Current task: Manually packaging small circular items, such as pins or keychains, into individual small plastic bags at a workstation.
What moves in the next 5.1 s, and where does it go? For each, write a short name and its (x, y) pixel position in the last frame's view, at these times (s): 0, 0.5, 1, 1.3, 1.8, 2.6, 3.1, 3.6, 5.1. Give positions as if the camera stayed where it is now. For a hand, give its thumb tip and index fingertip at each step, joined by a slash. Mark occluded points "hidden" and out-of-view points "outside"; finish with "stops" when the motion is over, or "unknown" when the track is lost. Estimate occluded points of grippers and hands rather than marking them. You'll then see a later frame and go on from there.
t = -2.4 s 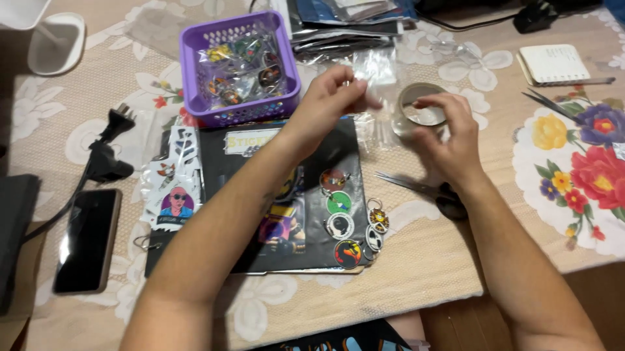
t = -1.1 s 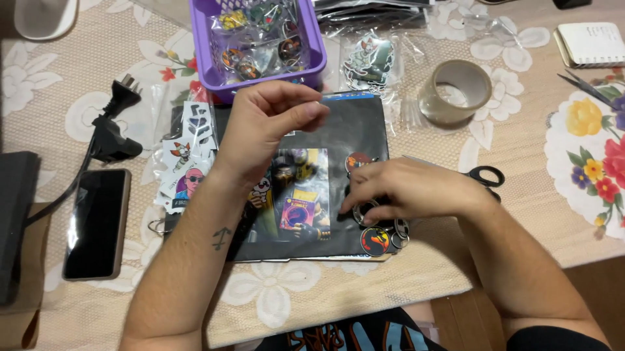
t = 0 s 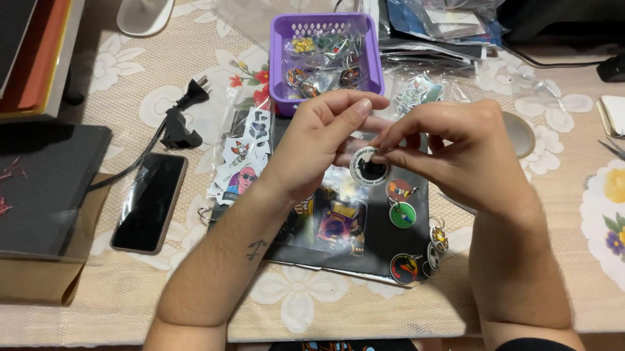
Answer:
black and white round keychain: (370, 167) (433, 131) (468, 159) (446, 165) (465, 167) (474, 168) (435, 163) (411, 157) (409, 158)
small clear plastic bag: (369, 132) (389, 140) (419, 147) (428, 155) (423, 164) (425, 162) (425, 172) (405, 168) (414, 161)
left hand: (371, 105)/(388, 104) (378, 114)/(386, 116) (405, 151)/(403, 147) (410, 167)/(409, 155) (407, 169)/(409, 158) (410, 176)/(411, 163) (421, 181)/(429, 164) (400, 140)/(419, 131) (405, 146)/(420, 138)
right hand: (376, 152)/(384, 153) (450, 122)/(480, 115) (502, 169)/(547, 185) (486, 187)/(514, 199) (499, 192)/(548, 209) (505, 187)/(557, 213) (460, 180)/(473, 174) (433, 175)/(455, 125) (427, 169)/(415, 143)

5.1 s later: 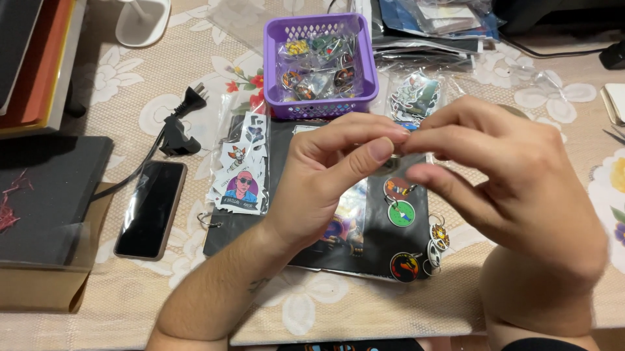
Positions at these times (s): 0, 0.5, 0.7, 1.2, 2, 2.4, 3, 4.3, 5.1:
black and white round keychain: (394, 159) (392, 174) (397, 167) (369, 157) (373, 143) (383, 157) (385, 175) hidden (319, 37)
small clear plastic bag: (398, 162) (405, 161) (416, 156) (378, 143) (375, 127) (380, 138) (384, 164) (294, 51) (319, 40)
left hand: (388, 147)/(403, 138) (413, 198)/(424, 136) (414, 184)/(424, 155) (370, 125)/(387, 119) (352, 115)/(362, 102) (362, 124)/(359, 105) (355, 143)/(371, 130) (143, 133)/(164, 126) (417, 213)/(419, 185)
right hand: (412, 169)/(400, 143) (444, 120)/(447, 118) (444, 120)/(477, 91) (403, 135)/(469, 96) (384, 126)/(398, 109) (395, 128)/(431, 54) (408, 140)/(417, 140) (311, 49)/(301, 44) (494, 168)/(503, 131)

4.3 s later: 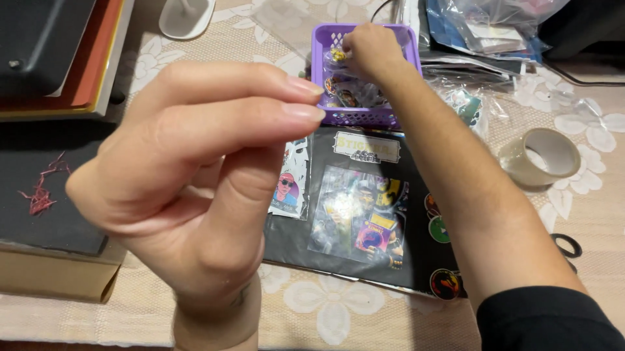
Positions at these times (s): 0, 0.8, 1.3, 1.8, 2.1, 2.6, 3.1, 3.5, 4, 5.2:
roll of clear tape: (539, 158) (539, 158) (555, 155) (592, 146) (613, 144) (600, 150) (562, 159) (592, 157) (585, 159) (585, 159)
small clear plastic bag: (339, 60) (365, 51) stops
small clear plastic bag: hidden hidden (499, 166) (519, 170) (530, 171) (513, 135) (517, 130) (521, 130) (544, 125) (458, 137)
left hand: (282, 145)/(300, 139) (464, 234)/(465, 206) (490, 189)/(488, 183) (499, 190)/(492, 171) (490, 170)/(492, 173) (497, 134)/(494, 141) (502, 125)/(503, 129) (508, 135)/(507, 130) (521, 124)/(513, 129) (465, 143)/(464, 139)
right hand: (355, 60)/(345, 54) (541, 195)/(553, 158) (531, 183)/(540, 175) (575, 163)/(577, 161) (591, 160)/(597, 156) (588, 166)/(589, 170) (528, 178)/(540, 172) (542, 174)/(560, 157) (539, 176)/(563, 159) (467, 184)/(495, 134)

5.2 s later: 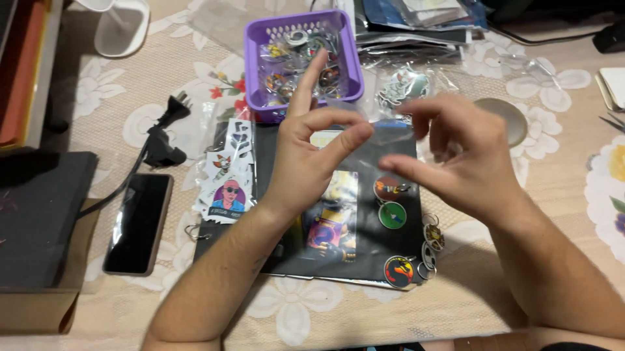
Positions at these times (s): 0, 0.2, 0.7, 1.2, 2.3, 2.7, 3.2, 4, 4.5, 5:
red-brown round keychain: (389, 187) (389, 187) (389, 187) (389, 188) (456, 162) (462, 196) (435, 196) (399, 166) (403, 166) (406, 165)
small clear plastic bag: (352, 122) (357, 137) (370, 138) (345, 136) (388, 153) (382, 156) (384, 159) (394, 174) (399, 169) (400, 166)
small clear plastic bag: hidden hidden hidden hidden (577, 188) hidden hidden (522, 181) (518, 173) (504, 180)
left hand: (366, 127)/(366, 122) (355, 119)/(357, 118) (362, 145)/(372, 127) (326, 109)/(349, 105) (373, 166)/(371, 151) (375, 182)/(377, 169) (371, 204)/(385, 180) (390, 168)/(398, 151) (389, 169)/(392, 137) (375, 165)/(379, 162)
right hand: (381, 168)/(401, 113) (374, 134)/(381, 126) (376, 135)/(381, 135) (410, 201)/(407, 178) (495, 166)/(500, 161) (510, 222)/(505, 195) (469, 226)/(470, 203) (432, 169)/(443, 148) (438, 155)/(452, 128) (437, 147)/(424, 146)

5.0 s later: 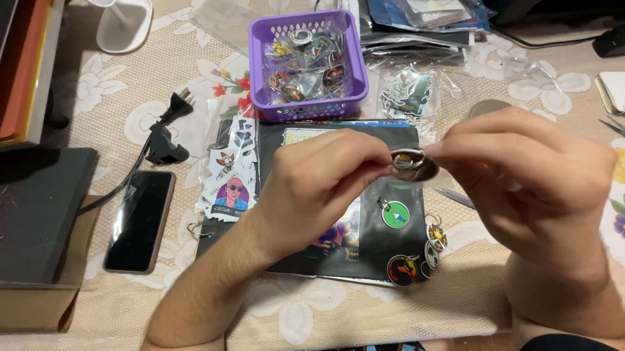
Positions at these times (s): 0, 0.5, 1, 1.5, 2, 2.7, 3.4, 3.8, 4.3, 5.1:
red-brown round keychain: (414, 167) (387, 188) (412, 185) (385, 180) (392, 184) (388, 183) (389, 169) (393, 181) (374, 195) (407, 179)
small clear plastic bag: (410, 168) (391, 185) (414, 166) (389, 161) (399, 155) (395, 162) (389, 157) (396, 171) (376, 182) (408, 158)
small clear plastic bag: (513, 182) (516, 179) (519, 176) (502, 162) (513, 169) (454, 180) (464, 179) (437, 180) (457, 171) (492, 156)
left hand: (384, 166)/(387, 163) (383, 164)/(387, 169) (401, 179)/(388, 102) (377, 143)/(362, 105) (382, 156)/(355, 107) (380, 160)/(346, 79) (377, 151)/(341, 60) (388, 163)/(368, 84) (386, 160)/(344, 60) (390, 164)/(396, 155)
right hand: (445, 148)/(432, 148) (426, 170)/(405, 162) (455, 146)/(460, 142) (427, 154)/(482, 146) (447, 146)/(477, 134) (393, 187)/(409, 190) (394, 174)/(399, 163) (372, 186)/(385, 166) (380, 177)/(383, 174) (433, 145)/(437, 142)

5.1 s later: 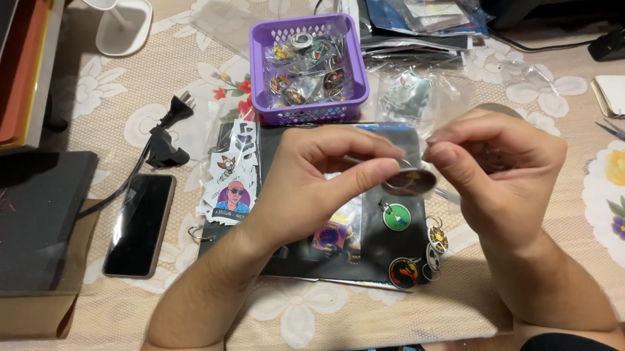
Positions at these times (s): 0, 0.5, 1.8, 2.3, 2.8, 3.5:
red-brown round keychain: (410, 181) (384, 179) (340, 75) (314, 81) (273, 91) hidden
small clear plastic bag: (410, 161) (390, 159) (337, 67) (299, 79) (275, 88) hidden
small clear plastic bag: (493, 159) (488, 166) hidden hidden (353, 108) (364, 108)
left hand: (393, 167)/(399, 158) (379, 146)/(344, 117) (191, 88)/(197, 103) (187, 95)/(194, 107) (380, 138)/(341, 129) (357, 110)/(350, 107)
right hand: (435, 147)/(439, 144) (419, 156)/(441, 132) (344, 47)/(349, 50) (289, 67)/(297, 61) (398, 48)/(315, 66) (370, 193)/(361, 163)

